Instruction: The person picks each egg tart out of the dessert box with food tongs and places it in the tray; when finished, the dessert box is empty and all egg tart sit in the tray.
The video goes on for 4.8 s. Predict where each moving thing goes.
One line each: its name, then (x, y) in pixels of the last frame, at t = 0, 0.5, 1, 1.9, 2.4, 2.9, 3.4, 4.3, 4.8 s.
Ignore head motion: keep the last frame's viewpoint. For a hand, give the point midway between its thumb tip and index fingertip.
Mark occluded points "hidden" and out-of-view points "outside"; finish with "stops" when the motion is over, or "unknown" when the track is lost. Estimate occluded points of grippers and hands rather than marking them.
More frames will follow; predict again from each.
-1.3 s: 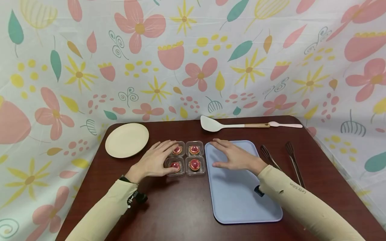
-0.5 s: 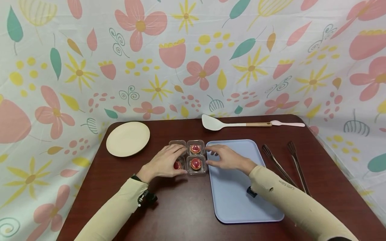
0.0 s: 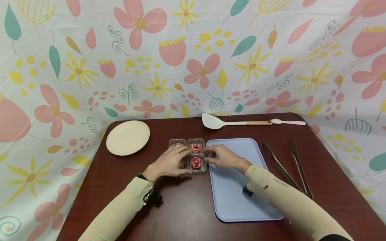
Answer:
clear plastic domed lid: (197, 163) (197, 163) (196, 162) (197, 162) (197, 160) (198, 158) (196, 162) (198, 179) (198, 184)
left hand: (198, 162) (201, 163) (202, 163) (202, 164) (201, 161) (201, 159) (202, 161) (201, 178) (203, 185)
right hand: (209, 156) (208, 156) (208, 156) (210, 157) (208, 152) (208, 154) (206, 161) (205, 179) (206, 184)

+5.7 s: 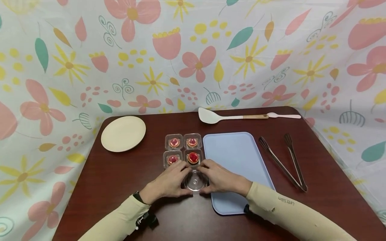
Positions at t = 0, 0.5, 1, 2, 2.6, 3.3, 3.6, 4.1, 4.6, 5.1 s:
left hand: (199, 183) (199, 182) (197, 173) (193, 146) (193, 140) stops
right hand: (204, 181) (204, 181) (204, 170) (204, 139) (204, 133) stops

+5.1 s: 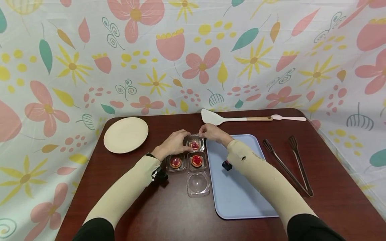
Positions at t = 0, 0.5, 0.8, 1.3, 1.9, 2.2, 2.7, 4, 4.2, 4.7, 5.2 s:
clear plastic domed lid: (195, 143) (195, 143) (196, 143) (196, 139) (197, 141) (194, 144) (194, 152) (201, 187) (201, 191) (202, 200) (201, 206)
left hand: (199, 142) (199, 142) (199, 142) (199, 138) (198, 141) (199, 144) (200, 153) (204, 190) (205, 194) (205, 202) (204, 208)
right hand: (206, 136) (206, 136) (206, 135) (205, 129) (207, 136) (206, 142) (207, 148) (212, 189) (212, 192) (213, 201) (212, 205)

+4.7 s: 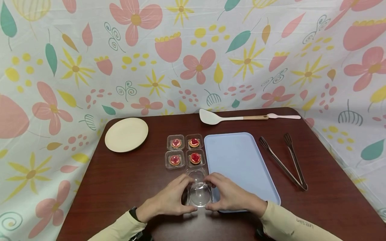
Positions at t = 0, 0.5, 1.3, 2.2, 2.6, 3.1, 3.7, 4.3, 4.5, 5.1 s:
clear plastic domed lid: (200, 194) (199, 200) (200, 202) stops
left hand: (203, 196) (202, 201) (202, 205) (201, 206) (202, 203) (198, 195) (190, 178) (184, 165) (183, 162) (182, 158)
right hand: (210, 194) (210, 199) (210, 202) (209, 203) (209, 200) (203, 189) (197, 174) (190, 159) (189, 157) (189, 153)

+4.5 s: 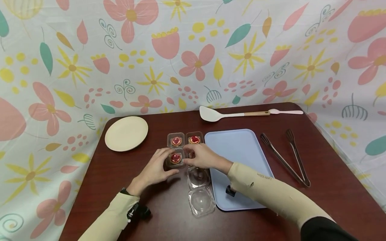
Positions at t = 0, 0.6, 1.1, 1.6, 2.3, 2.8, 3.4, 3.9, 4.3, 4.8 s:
clear plastic domed lid: (176, 157) (176, 157) (176, 157) (175, 157) (176, 158) (175, 157) (175, 155) (175, 155) (172, 160) (165, 172)
left hand: (183, 161) (182, 156) (182, 157) (182, 157) (182, 158) (181, 158) (181, 157) (179, 157) (178, 161) (176, 168)
right hand: (189, 155) (189, 151) (188, 151) (188, 152) (189, 152) (189, 151) (186, 149) (183, 148) (179, 159) (177, 171)

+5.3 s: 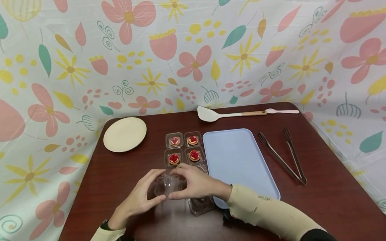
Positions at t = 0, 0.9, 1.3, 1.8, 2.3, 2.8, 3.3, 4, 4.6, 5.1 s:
clear plastic domed lid: (167, 186) (173, 204) stops
left hand: (173, 183) (178, 205) (178, 205) (178, 206) (177, 206) (177, 206) (176, 197) (174, 172) (176, 156) (176, 146)
right hand: (175, 186) (181, 205) (182, 205) (182, 206) (182, 206) (183, 207) (181, 197) (181, 170) (182, 150) (183, 140)

